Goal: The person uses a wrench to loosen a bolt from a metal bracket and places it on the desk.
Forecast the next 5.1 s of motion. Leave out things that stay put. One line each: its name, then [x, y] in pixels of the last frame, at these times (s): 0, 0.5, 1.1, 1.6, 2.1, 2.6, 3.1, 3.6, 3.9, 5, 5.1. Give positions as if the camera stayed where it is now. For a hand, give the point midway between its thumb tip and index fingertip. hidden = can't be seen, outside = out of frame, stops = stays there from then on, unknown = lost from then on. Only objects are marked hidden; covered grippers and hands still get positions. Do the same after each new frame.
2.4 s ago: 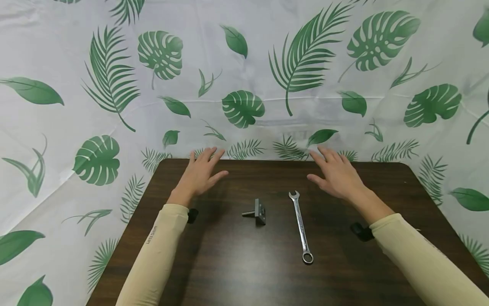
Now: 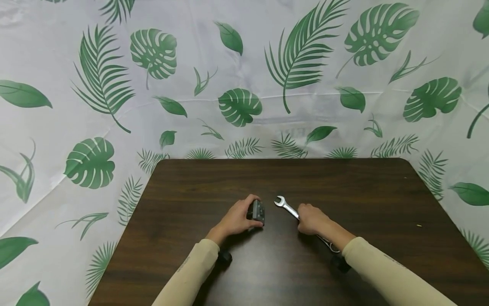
square metal bracket with bolt: [258, 211] [253, 203] [249, 195] [249, 190] [249, 186] [252, 188] [252, 187] [257, 191] [261, 195] [252, 185] [250, 184]
silver combination wrench: [306, 223] [308, 224] [307, 204] [295, 209] [287, 217] [290, 215] [292, 190] [285, 172] [282, 165] [298, 200] [295, 210]
left hand: [264, 211] [259, 203] [254, 195] [254, 190] [255, 186] [258, 188] [257, 188] [261, 192] [265, 195] [256, 185] [255, 184]
right hand: [304, 222] [304, 220] [298, 200] [286, 205] [278, 209] [277, 207] [281, 190] [280, 177] [278, 172] [287, 195] [285, 201]

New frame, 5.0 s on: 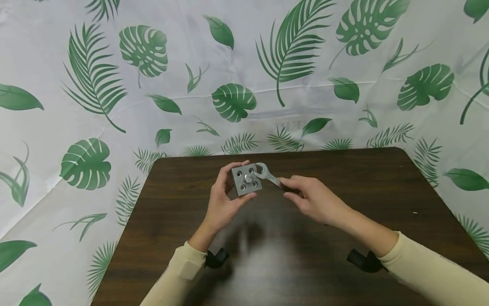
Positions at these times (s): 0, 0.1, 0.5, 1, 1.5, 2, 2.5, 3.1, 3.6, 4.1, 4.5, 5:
square metal bracket with bolt: [247, 179] [245, 179] [244, 177] [247, 178] [248, 177] [251, 179] [255, 182] [260, 186] [255, 183] [251, 176] stops
silver combination wrench: [293, 192] [290, 202] [279, 215] [275, 218] [287, 197] [288, 175] [281, 158] [273, 146] [291, 149] [296, 192] [284, 219] [281, 216]
left hand: [251, 180] [251, 178] [250, 177] [252, 178] [253, 177] [256, 179] [260, 181] [265, 186] [260, 183] [256, 177] stops
right hand: [283, 188] [281, 194] [270, 205] [266, 207] [274, 193] [282, 176] [278, 163] [271, 154] [285, 153] [285, 186] [275, 207] [272, 207]

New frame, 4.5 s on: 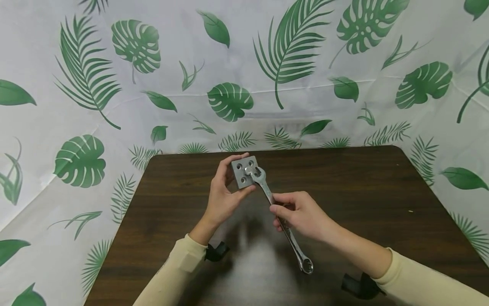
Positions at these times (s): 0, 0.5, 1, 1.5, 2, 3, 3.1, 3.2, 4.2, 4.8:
square metal bracket with bolt: [246, 172] [245, 172] [249, 175] [251, 177] [253, 178] [260, 183] [260, 183] [259, 182] [250, 174] [251, 174]
silver combination wrench: [280, 218] [277, 214] [285, 200] [289, 181] [287, 159] [263, 132] [262, 129] [265, 127] [281, 222] [267, 227]
left hand: [251, 172] [250, 172] [254, 175] [256, 177] [257, 178] [264, 183] [264, 183] [263, 183] [255, 174] [255, 173]
right hand: [271, 205] [268, 205] [275, 193] [278, 180] [280, 163] [260, 148] [261, 146] [262, 143] [271, 204] [262, 211]

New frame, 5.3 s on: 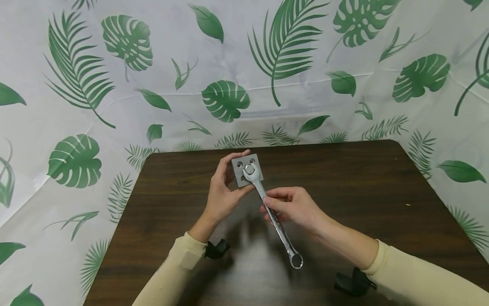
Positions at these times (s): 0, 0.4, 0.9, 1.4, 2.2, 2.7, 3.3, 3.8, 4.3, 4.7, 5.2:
square metal bracket with bolt: [247, 170] [246, 169] [246, 171] [243, 170] [252, 177] [261, 183] [259, 180] [248, 171] [242, 167] stops
silver combination wrench: [273, 214] [280, 202] [287, 185] [289, 174] [279, 145] [264, 138] [281, 128] [300, 168] [284, 205] [273, 216] [266, 223]
left hand: [252, 170] [251, 170] [251, 172] [247, 171] [256, 177] [265, 183] [262, 180] [253, 172] [248, 167] stops
right hand: [265, 201] [270, 195] [278, 186] [278, 176] [276, 148] [264, 141] [280, 129] [293, 171] [275, 203] [266, 209] [261, 213]

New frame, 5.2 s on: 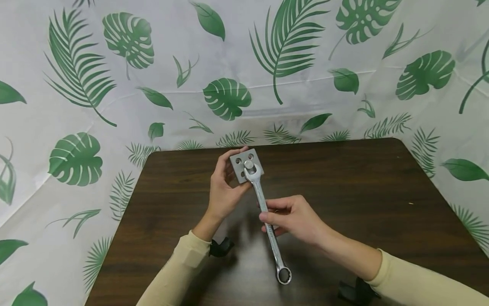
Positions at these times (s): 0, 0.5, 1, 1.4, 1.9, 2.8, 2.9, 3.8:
square metal bracket with bolt: [246, 166] [245, 164] [244, 166] [247, 169] [252, 174] [258, 177] [256, 177] [246, 167]
silver combination wrench: [267, 221] [271, 210] [286, 183] [291, 171] [289, 150] [285, 132] [293, 126] [291, 204]
left hand: [250, 164] [249, 164] [249, 167] [251, 169] [256, 174] [261, 178] [259, 177] [251, 168]
right hand: [262, 211] [264, 202] [278, 182] [286, 171] [285, 153] [285, 136] [290, 133] [282, 199]

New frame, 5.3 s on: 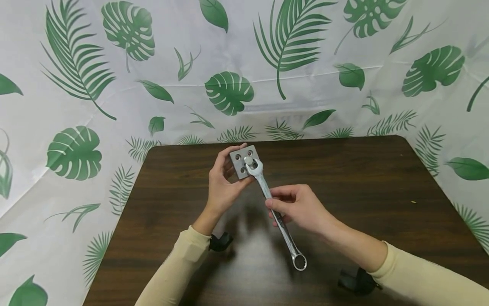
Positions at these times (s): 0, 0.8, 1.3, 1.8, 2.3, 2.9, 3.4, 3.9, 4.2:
square metal bracket with bolt: [246, 162] [245, 160] [246, 161] [247, 162] [244, 160] [242, 162] [243, 163] [246, 167] [253, 172]
silver combination wrench: [275, 212] [252, 218] [244, 218] [236, 218] [251, 213] [282, 181] [290, 161] [292, 150] [287, 141]
left hand: [250, 161] [249, 159] [250, 161] [252, 162] [248, 160] [247, 162] [247, 164] [251, 168] [257, 172]
right hand: [267, 201] [249, 201] [244, 199] [240, 197] [248, 194] [270, 178] [278, 163] [287, 151] [285, 142]

